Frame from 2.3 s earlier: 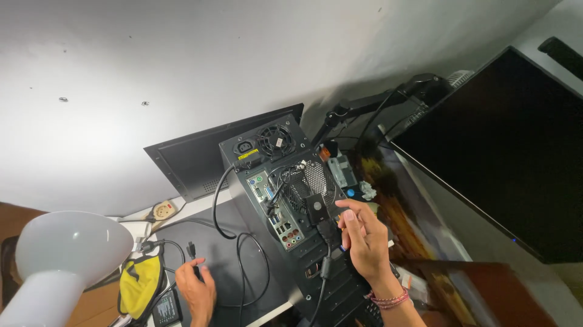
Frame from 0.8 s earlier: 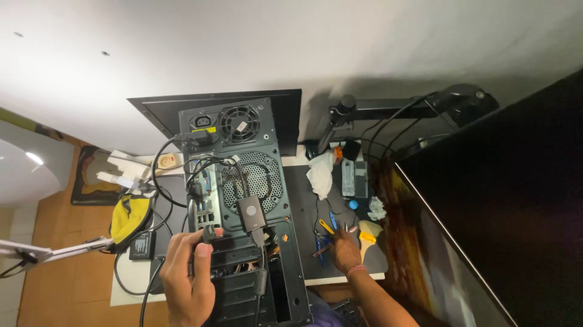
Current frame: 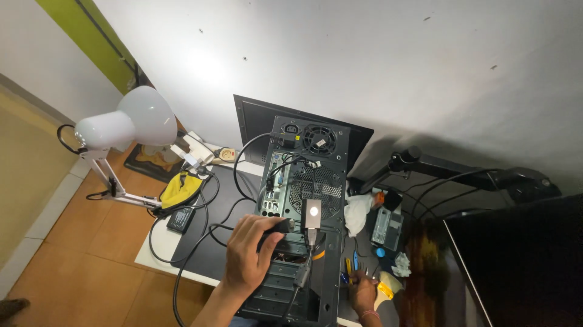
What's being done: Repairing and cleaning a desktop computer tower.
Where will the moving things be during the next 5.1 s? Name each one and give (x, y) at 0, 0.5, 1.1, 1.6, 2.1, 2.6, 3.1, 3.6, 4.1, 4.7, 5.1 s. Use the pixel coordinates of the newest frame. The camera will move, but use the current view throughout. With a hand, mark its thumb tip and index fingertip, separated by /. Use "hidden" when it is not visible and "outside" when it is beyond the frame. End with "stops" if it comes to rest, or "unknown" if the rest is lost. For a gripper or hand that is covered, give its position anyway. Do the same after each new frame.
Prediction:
black HDMI cable: (271, 230) (270, 238) (280, 234) (273, 229) (274, 232) (268, 238) (263, 239) (267, 238) (269, 238) (263, 234) (266, 232)
small yellow-handled brush: (349, 267) (397, 254) (321, 261) (326, 243) (313, 239) (326, 237) (316, 235) (326, 234) (336, 236) (320, 237) (322, 239)
left hand: (278, 231)/(277, 221) (281, 243)/(276, 231) (283, 240)/(283, 224) (274, 236)/(273, 220) (275, 240)/(275, 224) (274, 247)/(272, 227) (271, 244)/(268, 226) (273, 246)/(271, 227) (275, 246)/(273, 228) (267, 236)/(269, 227) (261, 228)/(265, 230)
right hand: (351, 284)/(352, 275) (384, 252)/(383, 245) (311, 248)/(311, 236) (315, 238)/(315, 225) (306, 236)/(304, 227) (315, 233)/(308, 227) (310, 233)/(302, 228) (317, 232)/(309, 225) (326, 231)/(317, 224) (314, 231)/(306, 225) (315, 234)/(306, 226)

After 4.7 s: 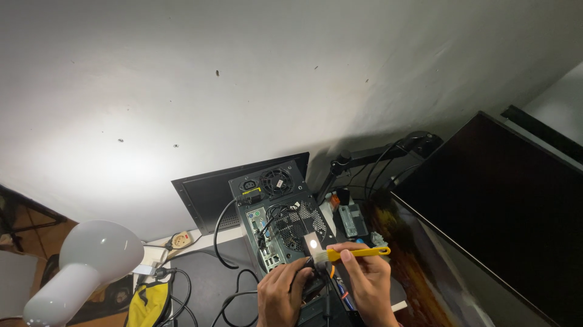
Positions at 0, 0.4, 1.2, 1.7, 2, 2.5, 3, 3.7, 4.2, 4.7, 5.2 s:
black HDMI cable: (302, 267) (304, 264) (299, 257) (297, 257) (297, 257) (295, 251) (295, 250) (297, 251) (307, 246) stops
small yellow-handled brush: (355, 253) (357, 254) (350, 253) (332, 273) (336, 272) (360, 249) (359, 246) (347, 259) (355, 259) (348, 268) (356, 259)
left hand: (307, 267)/(305, 259) (300, 262)/(301, 263) (299, 254)/(300, 256) (296, 248)/(300, 250) (294, 248)/(298, 250) (293, 254)/(294, 245) (294, 258)/(292, 251) (302, 256)/(301, 244) (299, 253)/(305, 236) (306, 253)/(304, 255) (308, 254)/(305, 255)
right hand: (349, 250)/(337, 246) (350, 252)/(338, 247) (339, 251)/(333, 242) (321, 271)/(315, 259) (327, 267)/(320, 256) (350, 245)/(344, 234) (353, 242)/(347, 230) (338, 254)/(335, 243) (351, 251)/(343, 243) (342, 260)/(335, 250) (353, 252)/(344, 246)

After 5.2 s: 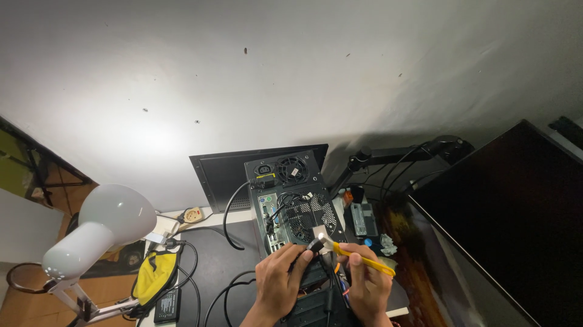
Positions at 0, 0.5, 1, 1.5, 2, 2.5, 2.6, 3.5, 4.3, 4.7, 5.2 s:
black HDMI cable: (312, 248) (311, 249) (312, 248) (312, 248) (312, 248) (312, 251) (314, 255) (302, 257) (289, 240) (240, 265) (225, 276)
small yellow-handled brush: (359, 258) (363, 258) (362, 257) (362, 255) (363, 251) (365, 249) (375, 254) (386, 220) (343, 271) (333, 275) (333, 275)
black desktop computer tower: (297, 231) (297, 231) (297, 231) (297, 231) (297, 231) (297, 231) (297, 231) (297, 231) (297, 231) (297, 231) (283, 243)
left hand: (309, 252)/(307, 254) (308, 252)/(307, 254) (310, 253)/(306, 255) (310, 253)/(306, 255) (311, 253)/(305, 254) (313, 256)/(307, 252) (317, 259)/(314, 248) (308, 264)/(302, 249) (298, 245)/(291, 232) (253, 253)/(250, 251) (239, 258)/(230, 250)
right hand: (355, 251)/(346, 246) (361, 251)/(349, 245) (360, 251)/(349, 245) (363, 249)/(351, 245) (366, 246)/(353, 243) (369, 246)/(355, 243) (372, 247)/(358, 243) (378, 218)/(371, 210) (346, 275)/(343, 275) (340, 255)/(336, 253) (322, 226)/(311, 225)

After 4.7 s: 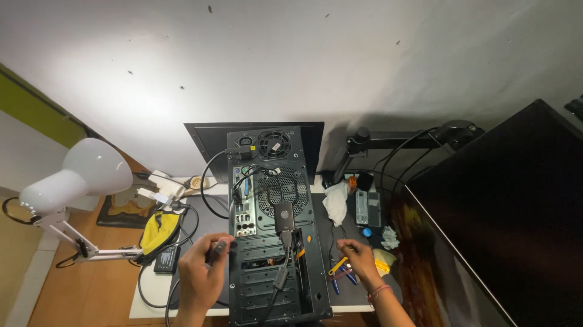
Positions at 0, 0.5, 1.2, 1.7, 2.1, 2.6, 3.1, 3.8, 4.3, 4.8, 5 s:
black HDMI cable: (215, 253) (203, 261) (195, 243) (181, 229) (187, 240) (182, 240) (200, 267) (208, 282) hidden hidden hidden
black desktop computer tower: (275, 225) (259, 234) (261, 218) (251, 218) (205, 218) (234, 212) (266, 223) (276, 227) (275, 227) (283, 223) (284, 224)
left hand: (229, 241)/(228, 238) (217, 245)/(212, 235) (208, 232)/(201, 219) (194, 223)/(194, 228) (199, 237)/(199, 224) (199, 230)/(200, 227) (212, 250)/(206, 246) (221, 264)/(220, 265) unknown
right hand: (342, 247)/(339, 244) (311, 217)/(302, 214) (312, 203)/(309, 210) (307, 200)/(306, 212) (264, 200)/(267, 219) (310, 197)/(311, 207) (318, 215)/(322, 217) (330, 210)/(332, 218) (330, 209)/(335, 216) (341, 202)/(348, 207) (345, 202)/(353, 208)

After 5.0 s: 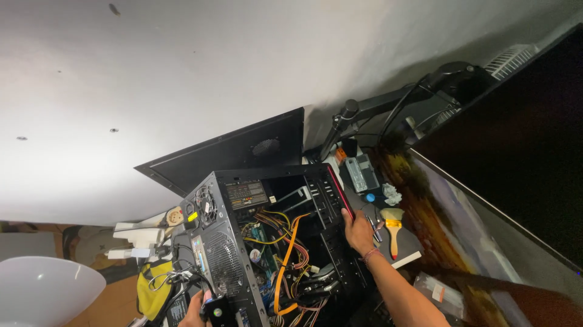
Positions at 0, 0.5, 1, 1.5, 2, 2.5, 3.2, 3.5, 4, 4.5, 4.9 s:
black HDMI cable: hidden hidden (158, 306) (150, 305) (155, 311) outside (123, 325) (122, 325) (95, 309) (79, 309) (88, 324)
black desktop computer tower: (278, 247) (287, 231) (273, 236) (251, 239) (252, 241) (255, 237) (245, 238) (245, 239) (248, 235) (260, 240) (270, 239)
left hand: (210, 290)/(210, 285) (201, 258)/(204, 248) (202, 261)/(204, 248) (179, 244)/(168, 243) (176, 253)/(176, 257) (155, 257)/(149, 259) (190, 276)/(177, 264) (191, 276)/(176, 274) (162, 288)/(155, 278) (139, 295)/(140, 283) (153, 306)/(141, 289)
right hand: (344, 211)/(352, 214) (351, 213)/(363, 214) (217, 247)/(227, 255) (195, 245)/(211, 258) (201, 242)/(215, 257) (196, 238)/(210, 252) (186, 236)/(201, 249) (187, 236)/(199, 249) (190, 233)/(204, 246) (193, 236)/(208, 247) (195, 238)/(209, 244)

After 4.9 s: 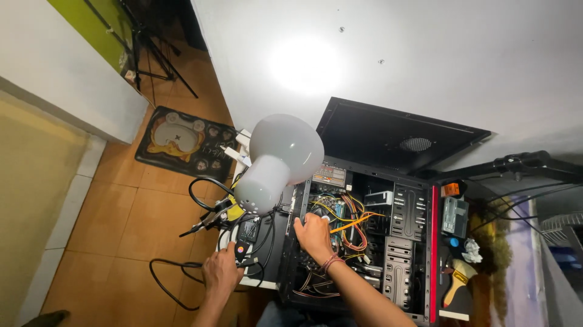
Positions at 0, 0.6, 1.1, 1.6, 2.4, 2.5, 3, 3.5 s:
black HDMI cable: (182, 266) (245, 270) (244, 270) (283, 234) (318, 272) (324, 271) (379, 275) (442, 304)
left hand: (238, 270)/(232, 249) (246, 275)/(243, 267) (259, 270)/(246, 257) (297, 238)/(294, 222) (268, 299)/(264, 318) (267, 296)/(263, 320) (318, 293)/(318, 300) (317, 272)/(320, 267)
right hand: (296, 219)/(307, 229) (298, 222)/(308, 229) (296, 228)/(305, 221) (266, 273)/(263, 258) (392, 237)/(370, 242) (419, 238)/(396, 242) (473, 258)/(449, 248) (574, 290)/(545, 269)

